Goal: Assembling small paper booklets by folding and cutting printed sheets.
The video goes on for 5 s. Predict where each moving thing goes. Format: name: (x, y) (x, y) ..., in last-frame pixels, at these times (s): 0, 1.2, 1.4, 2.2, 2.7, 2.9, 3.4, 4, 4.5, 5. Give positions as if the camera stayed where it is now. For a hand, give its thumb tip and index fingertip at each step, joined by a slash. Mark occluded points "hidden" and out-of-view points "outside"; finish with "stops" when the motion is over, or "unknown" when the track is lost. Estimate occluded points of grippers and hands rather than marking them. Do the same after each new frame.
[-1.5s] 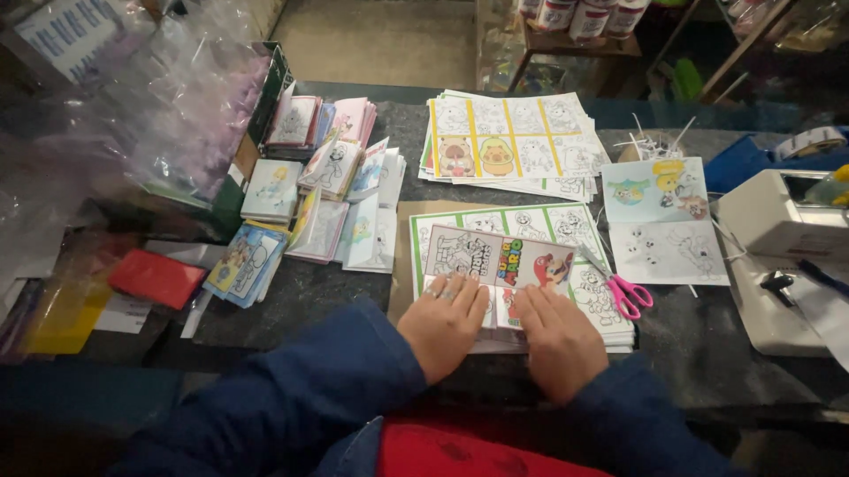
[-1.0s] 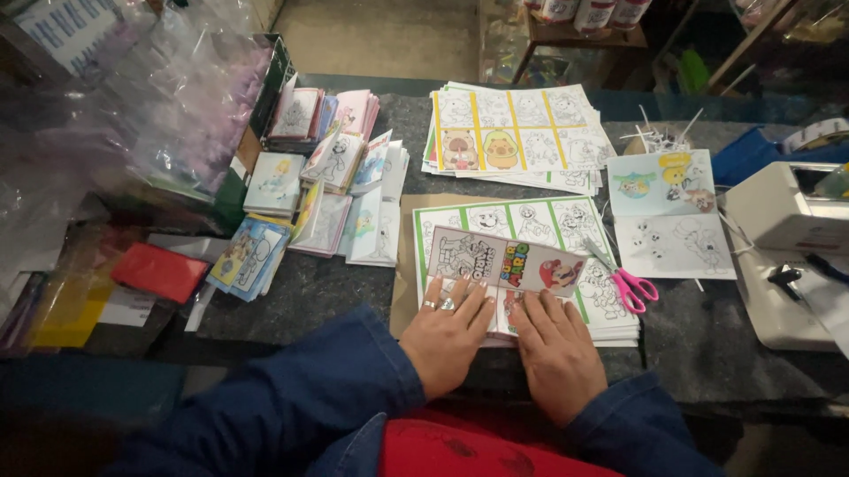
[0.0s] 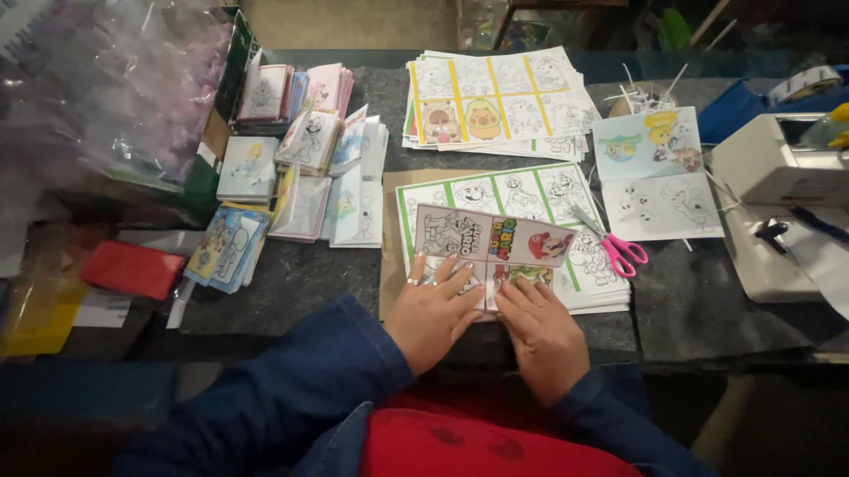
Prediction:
Super Mario folded paper booklet: (490, 257) (487, 263) (486, 262) (488, 255) (483, 262) (485, 259) (489, 241) (522, 234) (512, 234) (509, 224)
left hand: (473, 316)/(483, 289) (476, 321)/(476, 314) (478, 320)/(474, 313) (470, 317)/(468, 305) (468, 322)/(454, 285) (466, 312)/(449, 289) (442, 278)/(457, 256) (487, 243)/(503, 228) (521, 303)/(512, 205) (529, 283)/(510, 206)
right hand: (508, 319)/(500, 295) (507, 320)/(498, 297) (500, 322)/(496, 298) (496, 321)/(525, 272) (505, 318)/(519, 279) (513, 311)/(518, 279) (549, 269)/(532, 255) (540, 244)/(529, 227) (514, 257)/(520, 231) (497, 277)/(520, 212)

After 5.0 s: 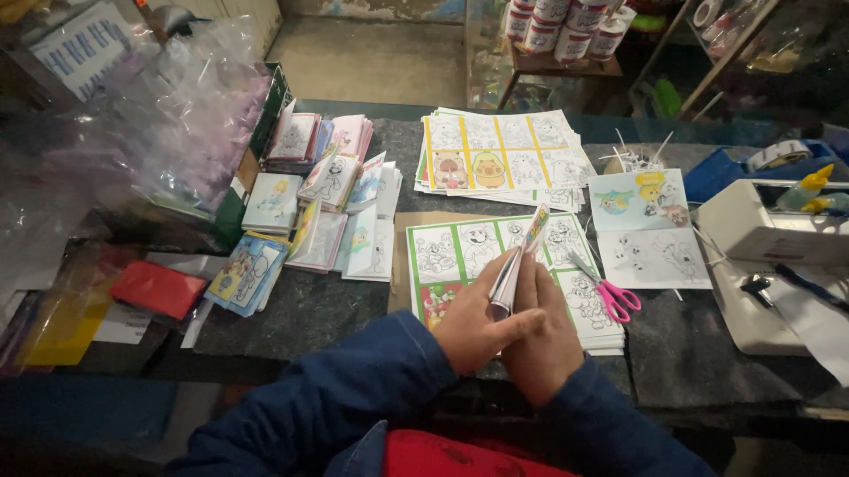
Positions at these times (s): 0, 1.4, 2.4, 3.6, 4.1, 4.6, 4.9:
Super Mario folded paper booklet: (517, 265) (544, 263) (515, 293) (515, 279) (523, 279) (524, 271) (515, 287)
left hand: (536, 319)/(519, 249) (491, 262)/(497, 262) (490, 270)/(498, 271) (483, 267)/(483, 258) (498, 294)/(511, 273) (495, 289)/(505, 269) (492, 287)/(496, 277)
right hand: (505, 314)/(528, 255) (539, 302)/(530, 300) (539, 309)/(530, 312) (552, 303)/(565, 304) (539, 310)/(541, 287) (547, 302)/(550, 281) (544, 295)/(548, 282)

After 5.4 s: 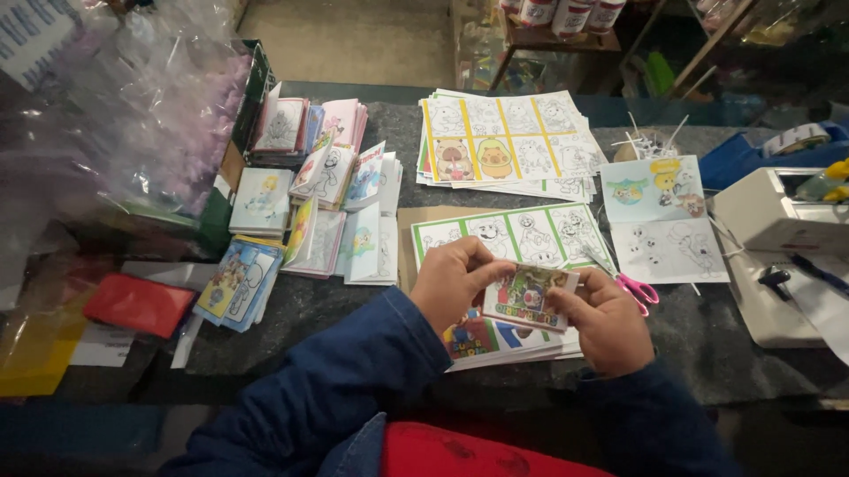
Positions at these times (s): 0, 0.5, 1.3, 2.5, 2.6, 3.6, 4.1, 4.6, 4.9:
Super Mario folded paper booklet: (529, 295) (539, 277) (547, 267) (524, 273) (525, 274) (544, 306) (556, 341) (585, 344) (572, 343)
left hand: (510, 270)/(497, 276) (514, 272)/(501, 286) (510, 264)/(495, 281) (513, 273)/(527, 266) (514, 275)/(527, 268) (526, 303)/(532, 294) (544, 350)/(555, 344) (533, 365)/(570, 365) (530, 366)/(547, 359)
right hand: (560, 289)/(555, 284) (571, 281)/(569, 284) (575, 282)/(575, 291) (569, 301)/(569, 283) (563, 302)/(566, 286) (569, 317)/(570, 307) (568, 347)/(572, 337) (607, 370)/(618, 341) (600, 364)/(597, 347)

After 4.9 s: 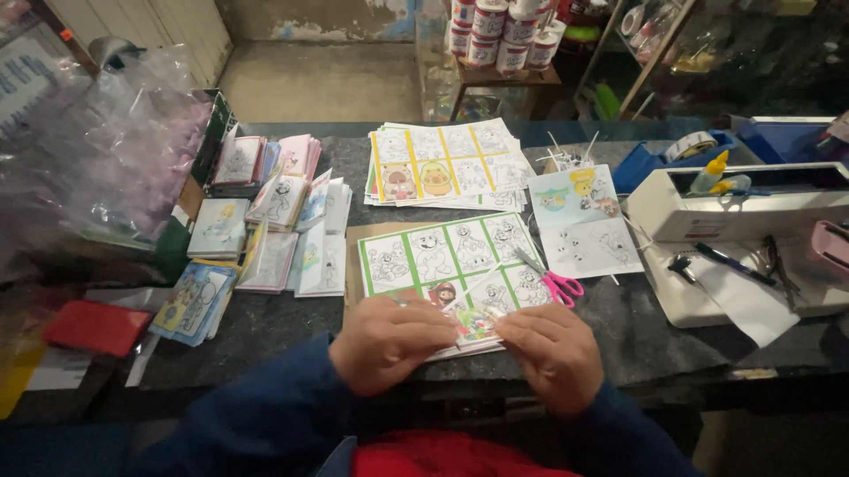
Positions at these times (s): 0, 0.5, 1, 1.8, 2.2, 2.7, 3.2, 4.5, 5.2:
Super Mario folded paper booklet: (478, 325) (509, 304) (534, 278) (531, 282) (533, 287) (533, 290) (542, 292) (583, 326) (547, 301)
thin white paper strip: (483, 280) (483, 280) hidden hidden hidden (488, 274) (495, 274) (622, 281) (634, 299)
left hand: (439, 346)/(451, 337) (457, 308)/(453, 299) (477, 265)/(473, 266) (480, 271)/(478, 267) (477, 272)/(475, 270) (474, 282)/(477, 278) (454, 298)/(503, 272) (585, 265)/(612, 255) (536, 311)/(534, 318)
right hand: (509, 344)/(501, 327) (526, 319)/(520, 318) (552, 295)/(548, 291) (548, 299)/(544, 294) (550, 303)/(544, 300) (550, 303)/(544, 302) (558, 308)/(556, 307) (596, 334)/(587, 334) (564, 330)/(555, 329)

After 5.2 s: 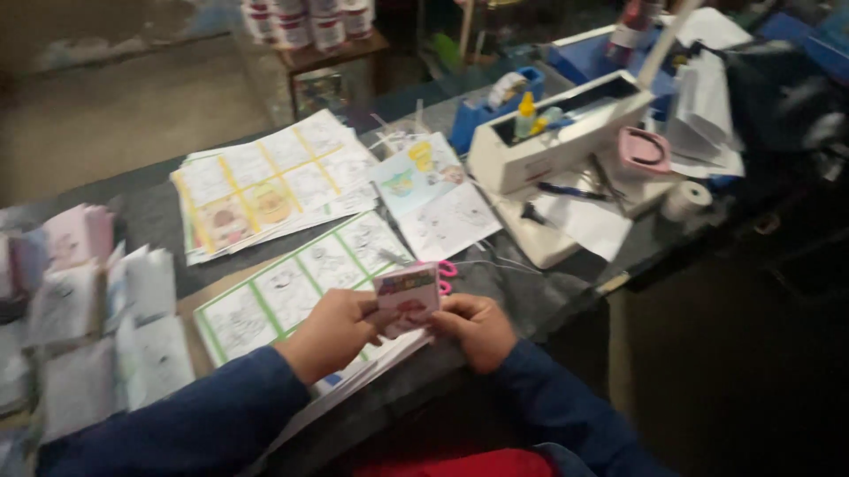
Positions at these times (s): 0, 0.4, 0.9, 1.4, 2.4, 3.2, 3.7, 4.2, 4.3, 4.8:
Super Mario folded paper booklet: (407, 299) (382, 314) (356, 351) (383, 307) (382, 298) (387, 281) (184, 431) outside outside outside
left hand: (393, 318)/(397, 325) (374, 298)/(374, 307) (337, 361)/(319, 368) (239, 436)/(228, 441) outside outside (242, 424)/(255, 408) (226, 431)/(222, 415) (224, 435)/(215, 412) outside
right hand: (436, 318)/(429, 319) (432, 325)/(430, 332) (432, 325)/(429, 330) (437, 308)/(433, 311) (444, 300)/(437, 301) (439, 293)/(435, 291) (331, 387)/(320, 375) (354, 385)/(342, 375) (355, 384)/(344, 375) (362, 371)/(352, 361)

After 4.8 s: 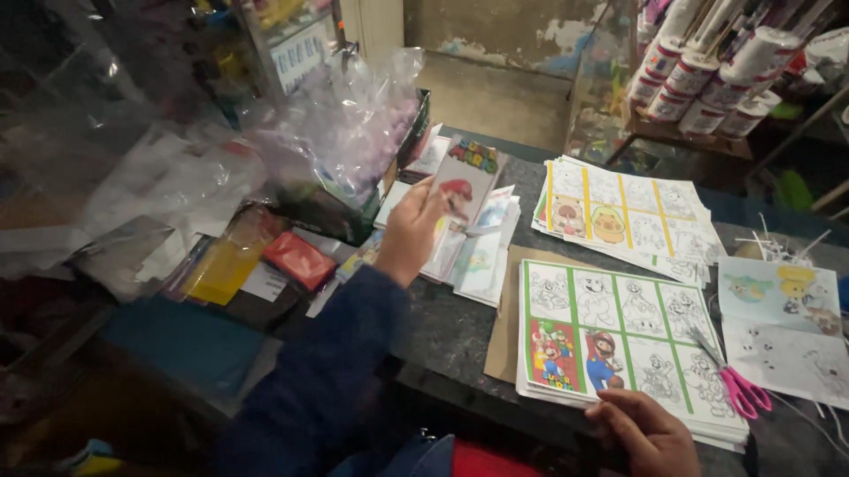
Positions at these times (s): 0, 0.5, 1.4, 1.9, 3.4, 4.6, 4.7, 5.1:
Super Mario folded paper booklet: (464, 182) (452, 199) (483, 194) stops
pink-handled scissors: (734, 382) (734, 382) (734, 382) (719, 378) (753, 405) (765, 419) stops
left hand: (446, 201)/(450, 196) (472, 235)/(465, 230) (469, 228)/(450, 185) (554, 407)/(562, 351) (545, 394)/(547, 384) (545, 384)/(546, 376) stops
right hand: (611, 412)/(603, 397) (609, 408)/(603, 395) (619, 425)/(609, 410) (719, 396)/(733, 375) (729, 400)/(743, 404) (753, 449)/(764, 446) (759, 448)/(766, 443) (759, 443)/(763, 439)

